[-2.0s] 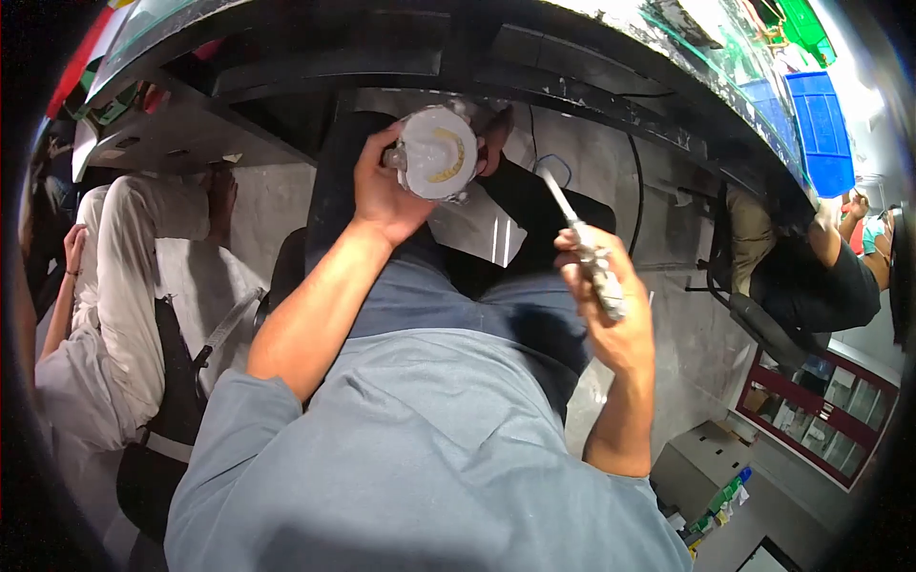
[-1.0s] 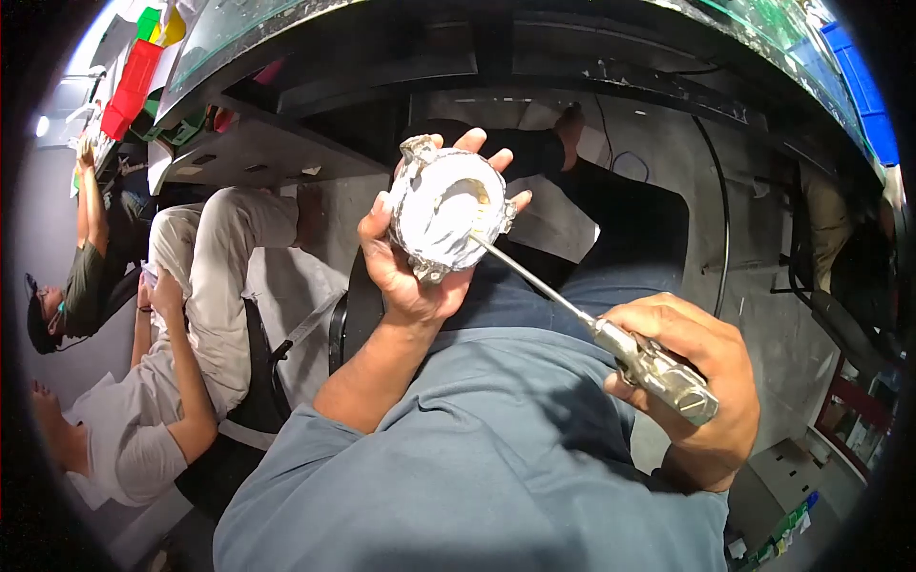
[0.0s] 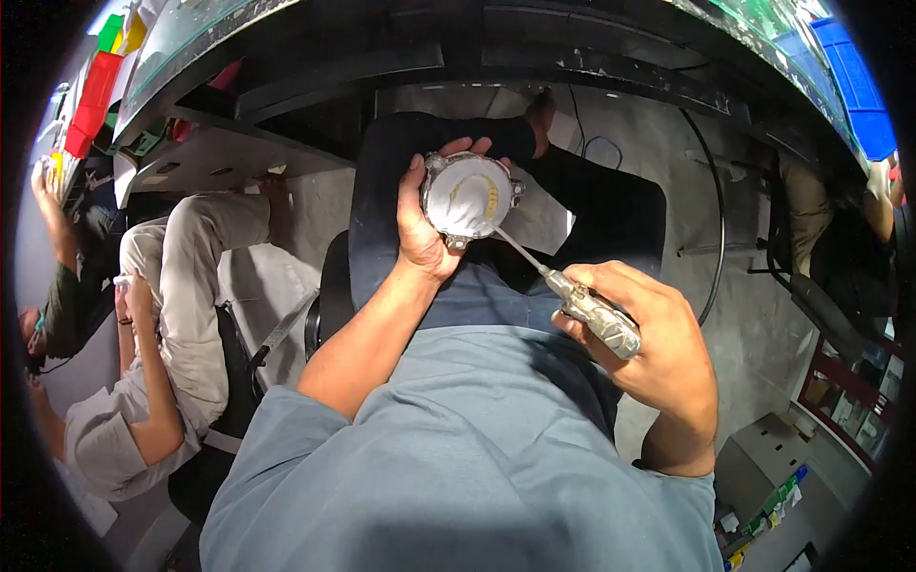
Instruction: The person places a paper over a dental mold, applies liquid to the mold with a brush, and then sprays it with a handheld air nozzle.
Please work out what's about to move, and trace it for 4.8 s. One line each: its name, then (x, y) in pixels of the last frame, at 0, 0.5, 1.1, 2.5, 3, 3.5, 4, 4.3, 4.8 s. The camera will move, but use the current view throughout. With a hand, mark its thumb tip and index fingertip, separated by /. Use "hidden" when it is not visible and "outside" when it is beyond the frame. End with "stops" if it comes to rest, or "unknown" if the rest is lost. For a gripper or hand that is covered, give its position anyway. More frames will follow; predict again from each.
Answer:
metal air nozzle gun: (580, 302) (577, 297) (569, 298) (566, 300) (549, 266) (576, 243) (578, 273) (577, 273) (569, 280)
right hand: (567, 323)/(573, 273) (564, 319)/(569, 273) (554, 326)/(559, 278) (552, 322)/(557, 268) (535, 286)/(544, 236) (560, 266)/(567, 220) (564, 289)/(571, 239) (564, 285)/(574, 246) (559, 299)/(564, 253)

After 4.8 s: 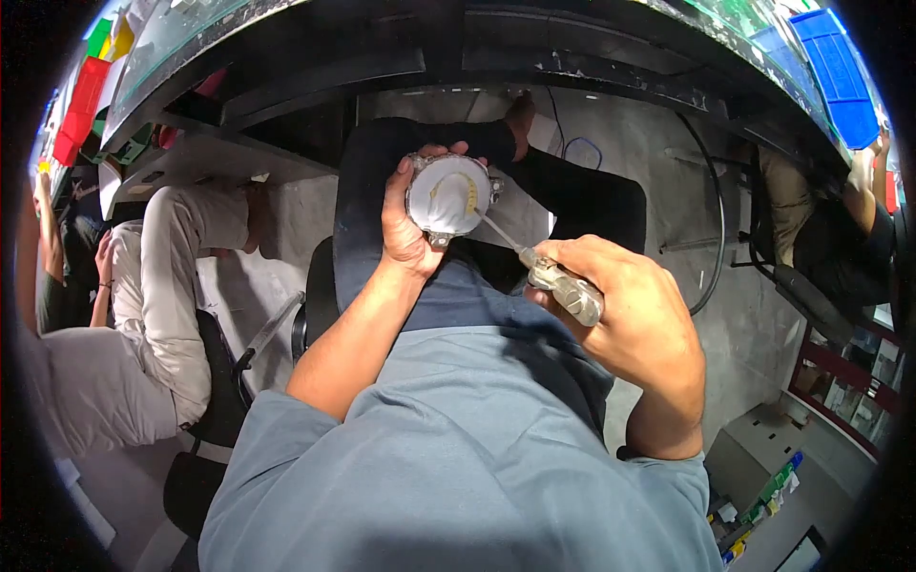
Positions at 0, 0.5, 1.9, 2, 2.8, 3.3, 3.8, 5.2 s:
round metal dental flask with teeth mold: (451, 196) (450, 196) (451, 197) (452, 197) (455, 198) (454, 199) (454, 203) (461, 211)
metal air nozzle gun: (552, 277) (550, 273) (531, 252) (531, 252) (529, 250) (528, 249) (529, 256) (537, 283)
right hand: (543, 297)/(547, 251) (540, 285)/(546, 248) (531, 267)/(535, 223) (530, 267)/(535, 223) unknown

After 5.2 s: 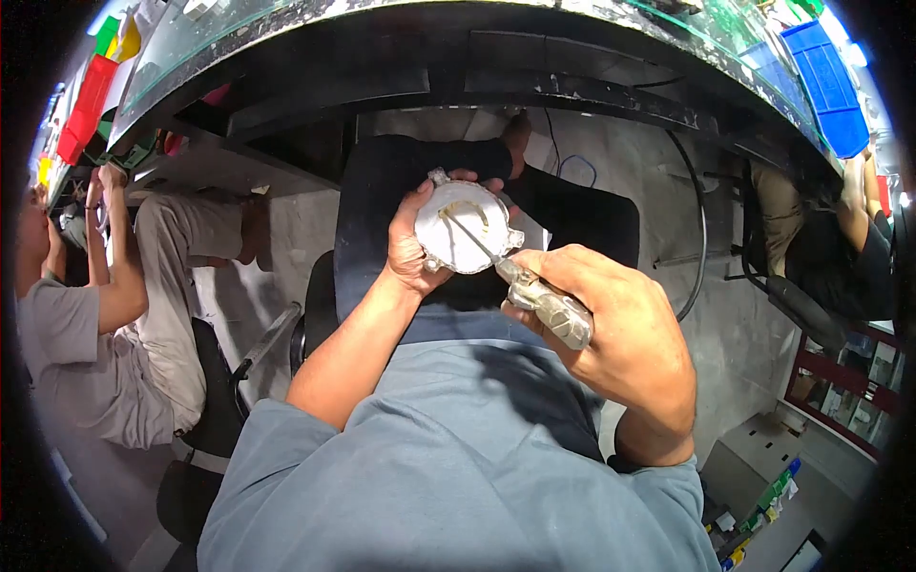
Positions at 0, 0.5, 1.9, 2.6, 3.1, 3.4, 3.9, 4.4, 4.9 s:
round metal dental flask with teeth mold: (462, 226) (463, 217) (459, 214) stops
metal air nozzle gun: (535, 293) (540, 291) (540, 271) (552, 276) (556, 289) (562, 286) (561, 291) (558, 285) (554, 300)
left hand: (420, 175)/(472, 171) (434, 184)/(470, 156) (436, 191)/(460, 160) unknown
right hand: (521, 313)/(529, 263) (525, 317)/(532, 266) (531, 287)/(539, 243) (539, 295)/(545, 256) (544, 307)/(548, 265) (546, 306)/(551, 264) (548, 305)/(552, 266) (542, 305)/(547, 266) (544, 314)/(548, 271)

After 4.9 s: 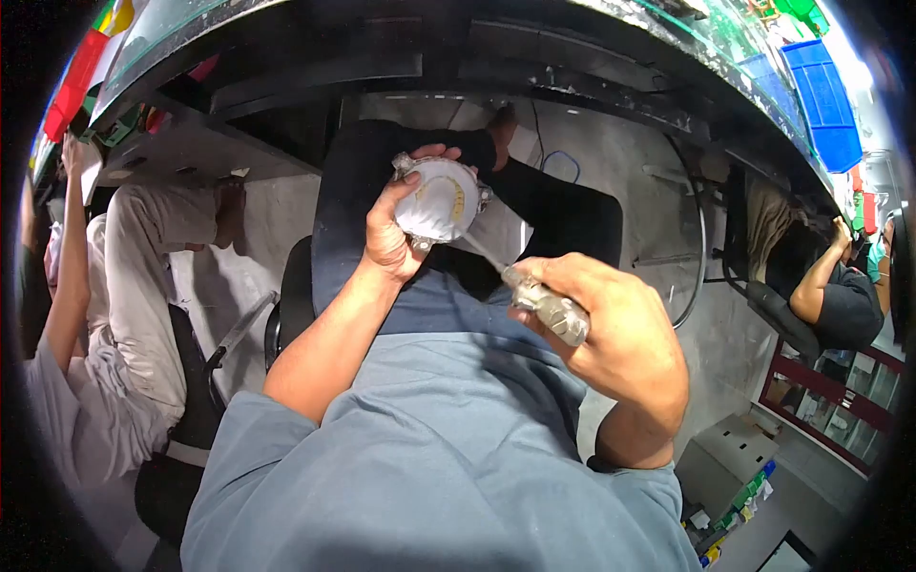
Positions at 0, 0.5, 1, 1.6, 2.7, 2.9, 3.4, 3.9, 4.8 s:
round metal dental flask with teeth mold: (437, 200) (438, 202) (437, 203) (415, 215) outside outside outside outside outside
metal air nozzle gun: (537, 297) (543, 288) (547, 282) (650, 258) (746, 57) (739, 46) (726, 10) (738, 3) outside
left hand: (413, 171)/(443, 142) (415, 175)/(444, 145) (416, 172)/(443, 143) (354, 175)/(412, 143) unknown
right hand: (527, 311)/(532, 267) (532, 301)/(537, 267) (536, 297)/(542, 252) (619, 260)/(642, 220) (769, 94)/(705, 49) (731, 56)/(689, 30) (685, 19)/outside (696, 6)/outside outside

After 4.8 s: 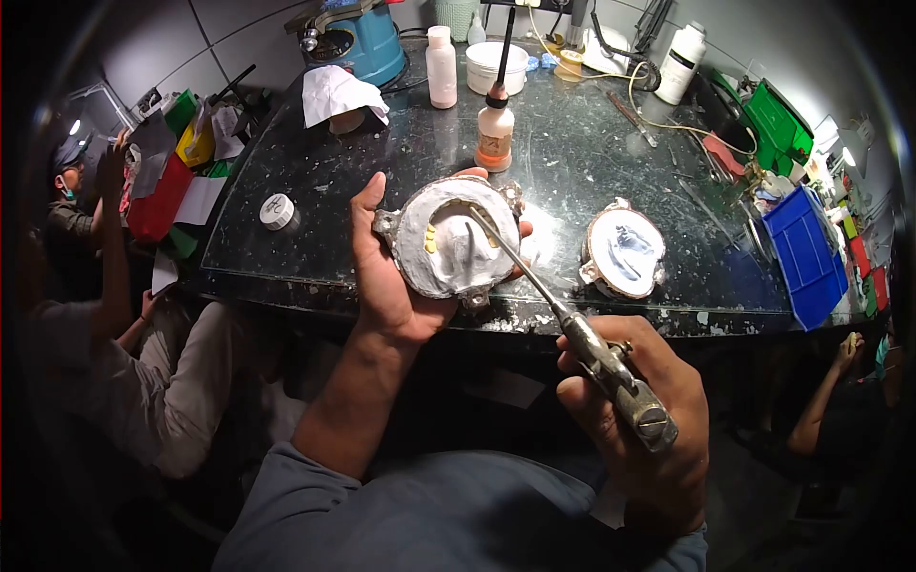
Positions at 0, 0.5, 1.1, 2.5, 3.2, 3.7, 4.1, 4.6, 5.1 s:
metal air nozzle gun: (601, 363) (583, 362) (586, 375) (604, 380) (598, 379) (595, 372) (597, 363) (584, 343) (581, 352)
right hand: (551, 389)/(575, 338) (533, 393)/(557, 339) (544, 410)/(556, 350) (561, 416)/(571, 358) (557, 417)/(562, 356) (552, 412)/(561, 350) (544, 399)/(566, 338) (530, 378)/(554, 325) unknown

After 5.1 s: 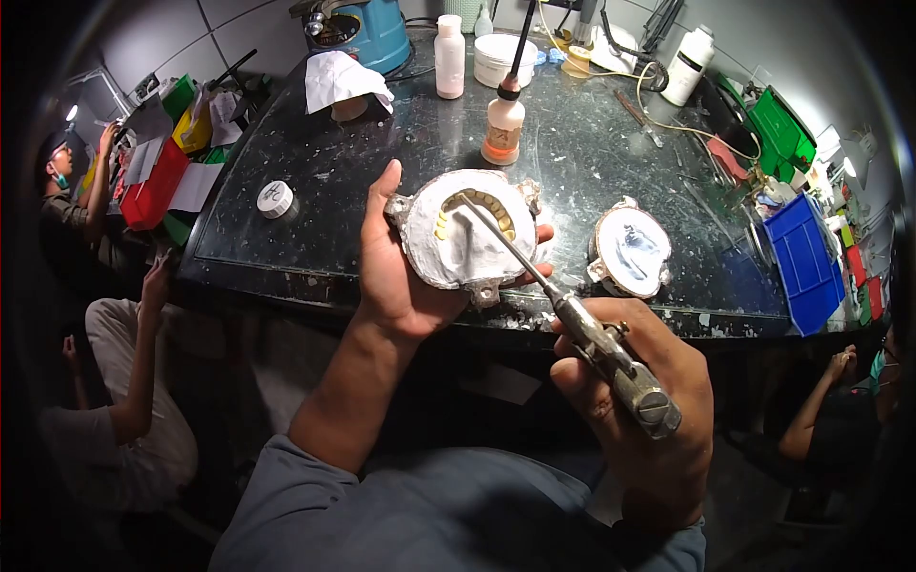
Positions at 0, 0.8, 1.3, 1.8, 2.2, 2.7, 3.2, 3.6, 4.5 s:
metal air nozzle gun: (597, 354) (590, 369) (594, 372) (607, 361) (616, 358) (629, 366) (633, 392) (629, 380) (635, 363)

